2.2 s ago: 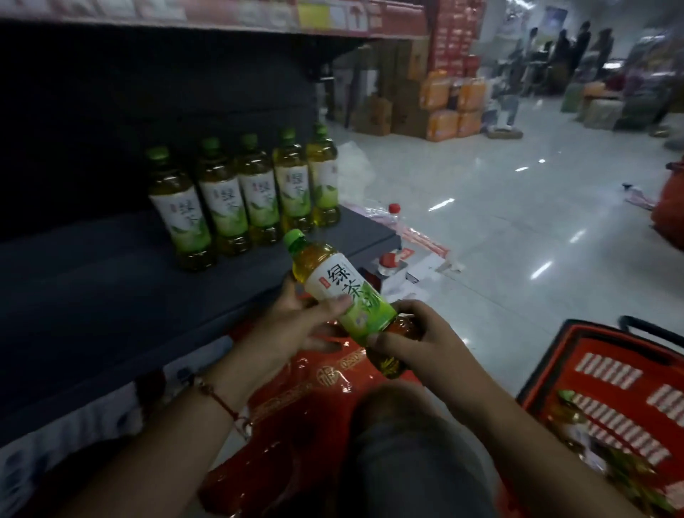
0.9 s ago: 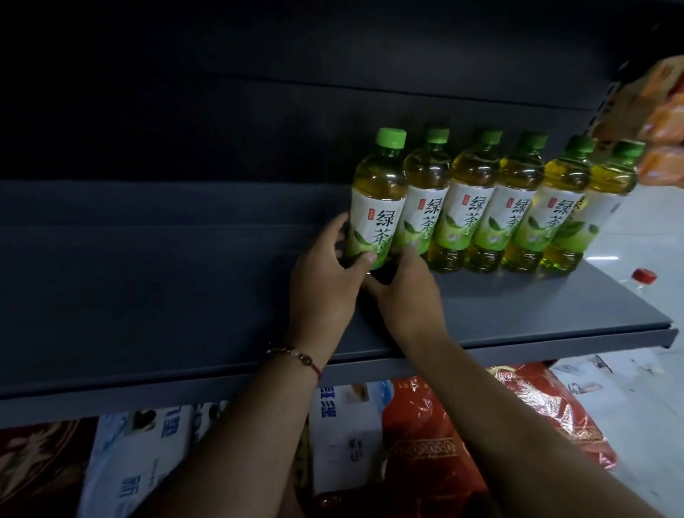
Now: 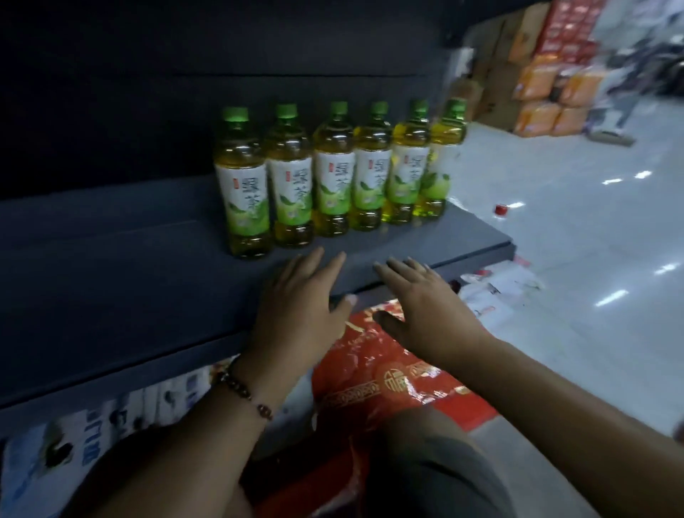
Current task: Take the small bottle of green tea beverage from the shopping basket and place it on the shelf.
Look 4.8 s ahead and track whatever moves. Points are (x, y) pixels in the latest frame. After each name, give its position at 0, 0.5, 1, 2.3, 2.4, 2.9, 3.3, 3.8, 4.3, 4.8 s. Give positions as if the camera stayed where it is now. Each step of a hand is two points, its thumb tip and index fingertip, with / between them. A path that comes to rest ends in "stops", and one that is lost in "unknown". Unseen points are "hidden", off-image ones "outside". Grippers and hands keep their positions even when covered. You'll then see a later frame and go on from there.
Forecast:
small green tea bottle: hidden hidden outside outside outside outside outside outside (405, 307) (175, 268)
left hand: (355, 291)/(341, 244) outside outside outside outside outside outside outside/(643, 325) (426, 327)/(373, 273) (222, 298)/(202, 253)
right hand: (373, 308)/(372, 252) (671, 510)/outside outside outside outside outside outside outside (418, 371)/(422, 319) (235, 334)/(220, 286)

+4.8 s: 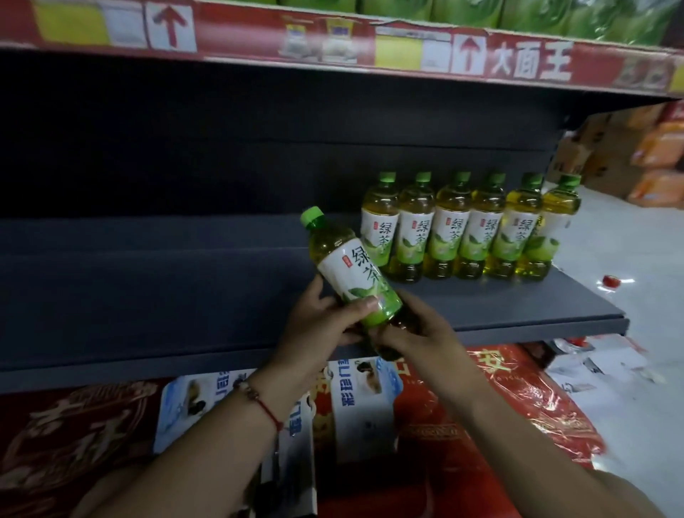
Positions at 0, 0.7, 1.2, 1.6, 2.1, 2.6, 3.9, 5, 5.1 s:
small green tea bottle: (356, 278) (330, 241) (332, 228) stops
left hand: (372, 305)/(356, 272) (334, 274)/(307, 233) (333, 262)/(320, 235) (332, 259)/(326, 238) (393, 307)/(376, 270) (620, 397)/(586, 327) outside outside outside
right hand: (376, 333)/(372, 296) (318, 291)/(329, 262) (326, 284)/(329, 253) (331, 282)/(333, 254) (405, 309)/(408, 275) (627, 396)/(639, 345) outside outside outside

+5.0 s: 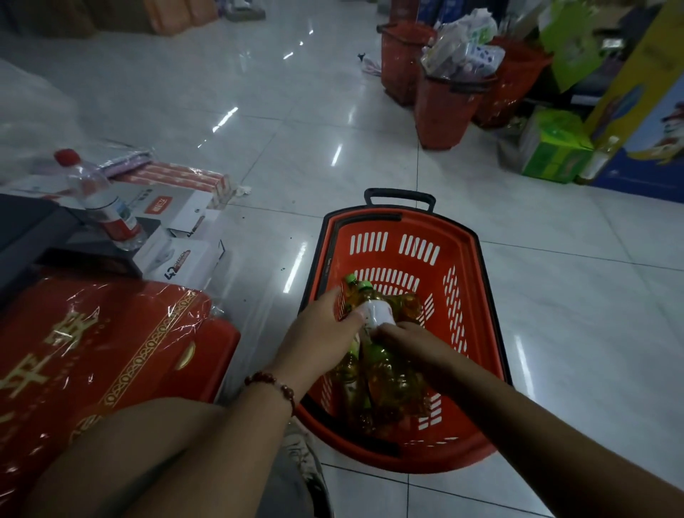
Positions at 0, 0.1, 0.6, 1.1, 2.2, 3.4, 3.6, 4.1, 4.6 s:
small green tea bottle: (383, 340) (373, 326) (282, 292) outside hidden hidden hidden hidden hidden
left hand: (368, 300)/(355, 285) (361, 282)/(354, 283) (267, 253)/(273, 265) outside unknown
right hand: (372, 334)/(374, 338) (361, 320)/(364, 317) (287, 285)/(286, 250) (56, 343)/(77, 285) unknown

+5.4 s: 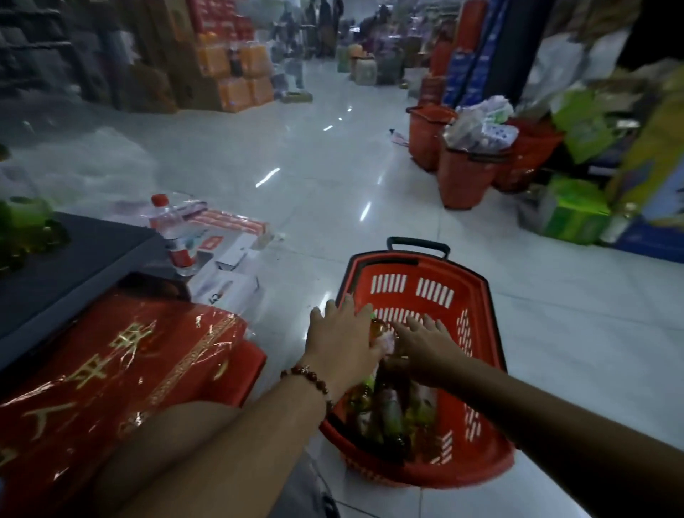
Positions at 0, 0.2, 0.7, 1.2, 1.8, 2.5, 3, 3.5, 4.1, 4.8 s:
small green tea bottle: (423, 406) (423, 406) (425, 387) (411, 379) (381, 336) (286, 319) (63, 352) outside hidden hidden
left hand: (390, 334)/(369, 299) (399, 350)/(385, 318) (390, 354)/(381, 320) (384, 352)/(376, 321) (369, 326)/(359, 317) (293, 291)/(287, 294) (130, 312)/(130, 302) outside unknown
right hand: (385, 356)/(392, 314) (402, 380)/(412, 343) (407, 411)/(426, 411) (399, 392)/(409, 401) (388, 340)/(382, 354) (312, 332)/(313, 294) (146, 382)/(157, 315) outside outside unknown

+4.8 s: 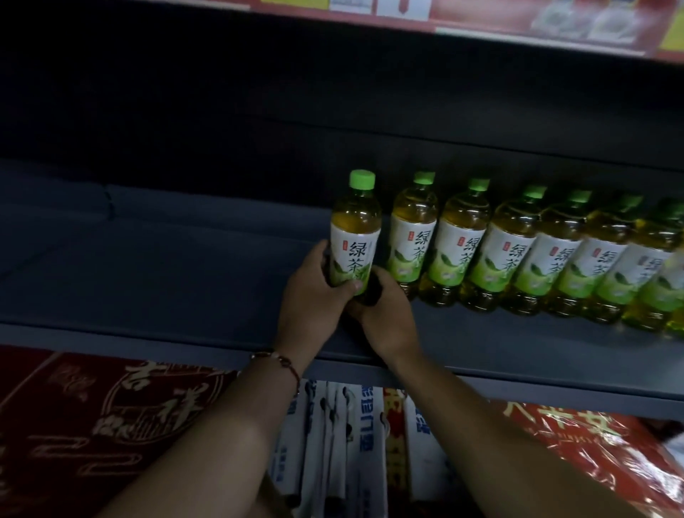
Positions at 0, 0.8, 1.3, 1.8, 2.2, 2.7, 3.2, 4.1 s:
left hand: (361, 282)/(343, 238) (360, 293)/(354, 273) (561, 411)/(543, 340) outside unknown
right hand: (340, 298)/(353, 267) (376, 322)/(378, 279) (573, 421)/(577, 361) outside outside outside outside unknown

